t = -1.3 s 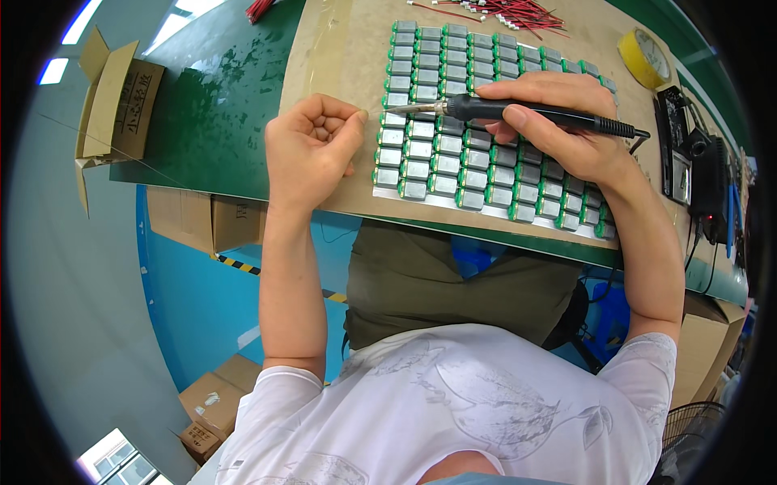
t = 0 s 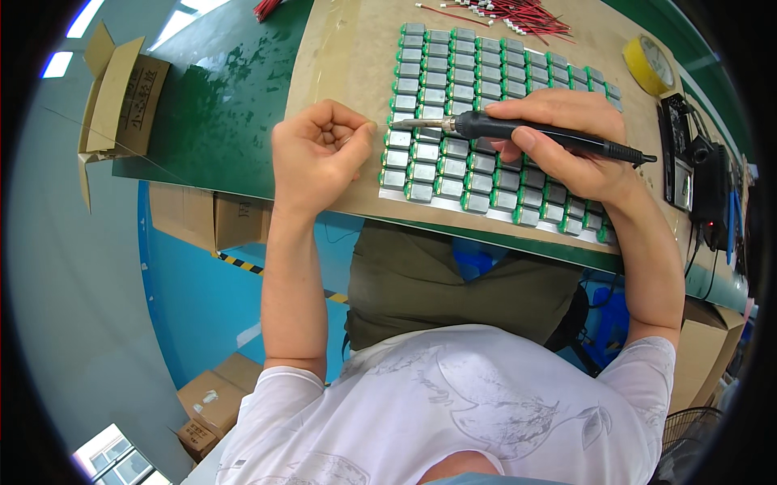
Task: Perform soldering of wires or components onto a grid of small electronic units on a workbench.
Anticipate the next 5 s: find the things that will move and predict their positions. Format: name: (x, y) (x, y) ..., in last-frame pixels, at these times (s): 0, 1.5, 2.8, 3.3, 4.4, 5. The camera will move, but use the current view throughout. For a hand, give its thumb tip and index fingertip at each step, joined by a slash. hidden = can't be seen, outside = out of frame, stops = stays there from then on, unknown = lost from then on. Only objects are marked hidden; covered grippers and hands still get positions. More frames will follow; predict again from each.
left hand: (367, 128)/(364, 129) (376, 128)/(372, 128) (365, 134)/(362, 135) (369, 133)/(364, 136) (345, 131)/(341, 138) (338, 127)/(333, 136)
right hand: (519, 135)/(494, 110) (515, 133)/(489, 109) (523, 138)/(491, 113) (517, 143)/(488, 116) (487, 153)/(470, 126) (478, 151)/(460, 129)

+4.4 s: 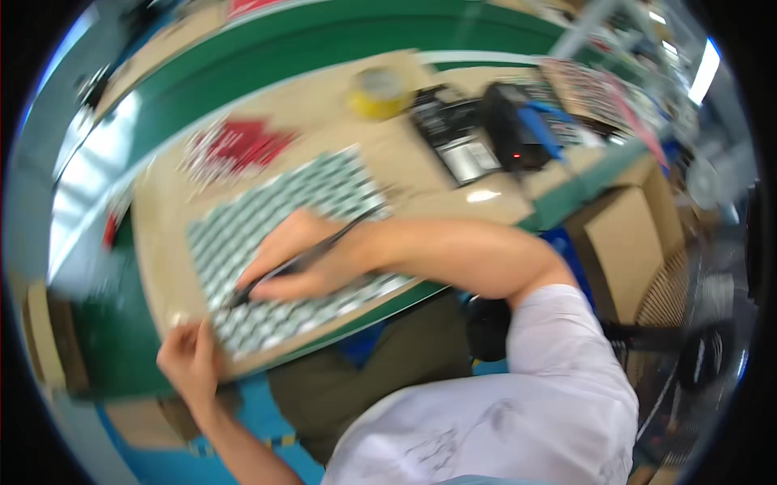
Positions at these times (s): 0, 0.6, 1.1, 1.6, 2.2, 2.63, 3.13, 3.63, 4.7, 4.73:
black soldering iron: (291, 266) (281, 265) (295, 266) (281, 270) (275, 274) (275, 274) (277, 275) (279, 279) (291, 273) (292, 273)
thin solder wire: hidden hidden hidden (191, 316) (216, 313) (217, 312) (216, 316) (222, 319) hidden hidden
right hand: (267, 297)/(247, 287) (263, 299)/(247, 290) (276, 292)/(252, 285) (284, 274)/(256, 270) (280, 279)/(252, 273) (278, 279)/(254, 273) (281, 278)/(255, 274) (283, 284)/(258, 280) (278, 301)/(255, 292) (276, 304)/(255, 295)

